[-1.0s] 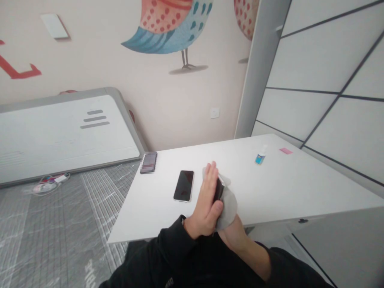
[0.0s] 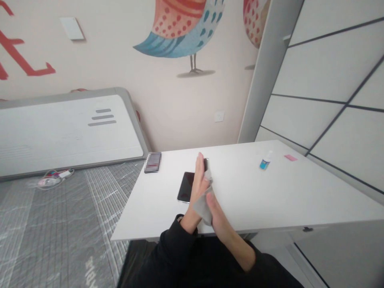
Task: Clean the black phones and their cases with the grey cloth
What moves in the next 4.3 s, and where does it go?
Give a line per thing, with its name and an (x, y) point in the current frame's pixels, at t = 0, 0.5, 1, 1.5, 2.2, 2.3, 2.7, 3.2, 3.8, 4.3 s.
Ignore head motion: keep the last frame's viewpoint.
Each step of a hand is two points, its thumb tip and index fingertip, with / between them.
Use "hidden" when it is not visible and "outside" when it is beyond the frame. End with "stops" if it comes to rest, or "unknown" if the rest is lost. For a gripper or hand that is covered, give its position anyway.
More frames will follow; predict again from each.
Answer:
black phone with silver back: (217, 195) (214, 195) (211, 193) (214, 211) (210, 209) (207, 203) (211, 189) (202, 179) (200, 183) (208, 208)
grey cloth: (205, 202) (217, 190) (214, 184) (212, 176) (208, 178) (206, 182) (205, 188) (203, 201) (204, 202) (208, 198)
right hand: (206, 195)/(204, 174) (220, 178)/(210, 179) (214, 189)/(216, 175) (207, 185)/(212, 163) (203, 187)/(209, 165) (204, 191)/(212, 170) (193, 204)/(195, 178) (192, 220)/(198, 191) (201, 210)/(204, 185) (198, 201)/(198, 178)

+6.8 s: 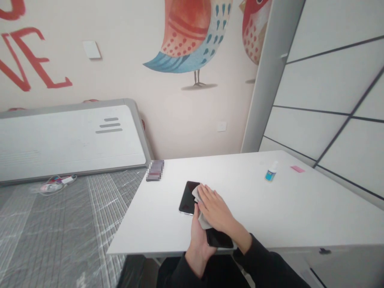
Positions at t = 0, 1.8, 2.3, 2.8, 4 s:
black phone with silver back: (217, 235) hidden (212, 221) (214, 200) hidden
grey cloth: (203, 208) (210, 217) (220, 213) (210, 218) (212, 221)
right hand: (201, 202)/(198, 188) (199, 218)/(196, 200) (218, 212)/(214, 193) (200, 216)/(194, 198) (205, 222)/(202, 197)

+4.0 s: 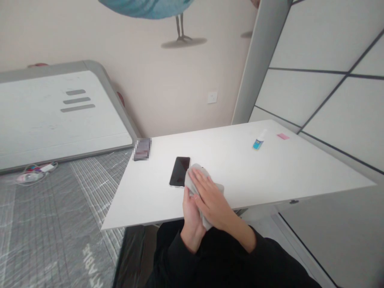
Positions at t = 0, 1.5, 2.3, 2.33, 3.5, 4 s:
black phone with lilac back: (179, 171) (169, 169) (194, 163) (192, 161) (188, 165) (188, 165)
grey cloth: (201, 190) (210, 162) (186, 186) stops
clear phone case: hidden (169, 170) (194, 165) (193, 163) (188, 166) (188, 166)
right hand: (194, 193)/(190, 171) (212, 162)/(210, 148) (206, 154)/(198, 154) (204, 152)/(197, 153) (199, 166)/(194, 161) (200, 167)/(193, 160)

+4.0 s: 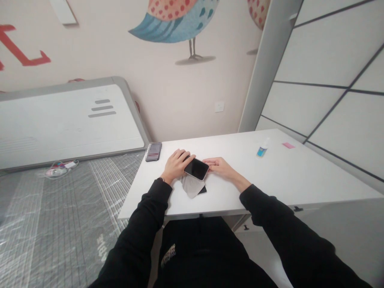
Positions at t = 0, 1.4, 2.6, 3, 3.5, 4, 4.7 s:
black phone with lilac back: (195, 167) (195, 168) (193, 159) (195, 158) (194, 159) (194, 160) (162, 150)
clear phone case: (195, 169) (195, 170) (193, 160) (195, 160) (195, 160) (194, 162) (222, 166)
left hand: (189, 164)/(195, 157) (189, 164)/(195, 156) (185, 158)/(190, 147) (187, 158)/(192, 147) (188, 160)/(192, 147) (198, 173)/(195, 148) (159, 143)/(172, 145)
right hand: (206, 170)/(200, 163) (206, 168)/(201, 163) (200, 171)/(198, 156) (201, 168)/(201, 157) (201, 169)/(203, 158) (203, 169)/(202, 157) (227, 154)/(221, 151)

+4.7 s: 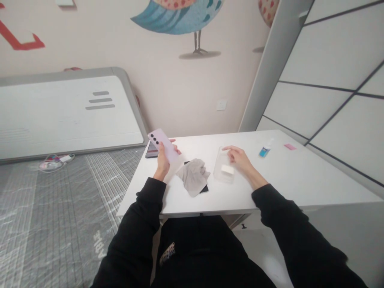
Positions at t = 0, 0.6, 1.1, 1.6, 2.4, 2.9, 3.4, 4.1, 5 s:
black phone with lilac back: (163, 146) (172, 150) (178, 160) (195, 182) (196, 178) (205, 192) (204, 183) (197, 171) (198, 179)
grey cloth: (194, 176) (191, 176) (219, 161) (230, 172) (234, 171) (237, 171) (234, 167) (212, 177) (208, 184)
left hand: (161, 139)/(174, 141) (167, 141)/(179, 148) (180, 155)/(183, 150) (200, 174)/(199, 165) (202, 171)/(199, 164) (212, 183)/(213, 172) (207, 172)/(208, 164) (184, 158)/(198, 155) (189, 163)/(199, 159)
right hand: (229, 153)/(223, 150) (185, 184)/(182, 171) (225, 156)/(208, 153) (232, 169)/(214, 170) unknown

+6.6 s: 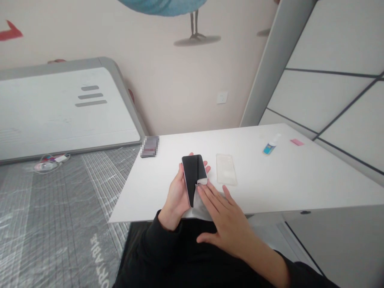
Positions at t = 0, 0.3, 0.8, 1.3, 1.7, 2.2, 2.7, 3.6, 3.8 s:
black phone with lilac back: (195, 179) (202, 190) (196, 179) (199, 189) (194, 176) (200, 186) (193, 178) (194, 181) (196, 186)
grey cloth: (202, 200) (205, 181) (205, 205) (206, 183) (203, 199) (205, 180) (198, 196) (202, 191) (202, 178)
left hand: (183, 164)/(194, 156) (192, 169)/(206, 167) (183, 164)/(194, 158) (193, 172)/(201, 167) (182, 164)/(193, 157) (188, 167)/(195, 160) (181, 161)/(194, 155) (182, 159)/(195, 153) (191, 162)/(203, 159)
right hand: (194, 235)/(198, 188) (190, 202)/(200, 164) (190, 255)/(190, 201) (181, 208)/(190, 169) (189, 234)/(190, 192) (180, 210)/(187, 170) (189, 221)/(194, 181) (190, 213)/(201, 173) (187, 199)/(200, 160)

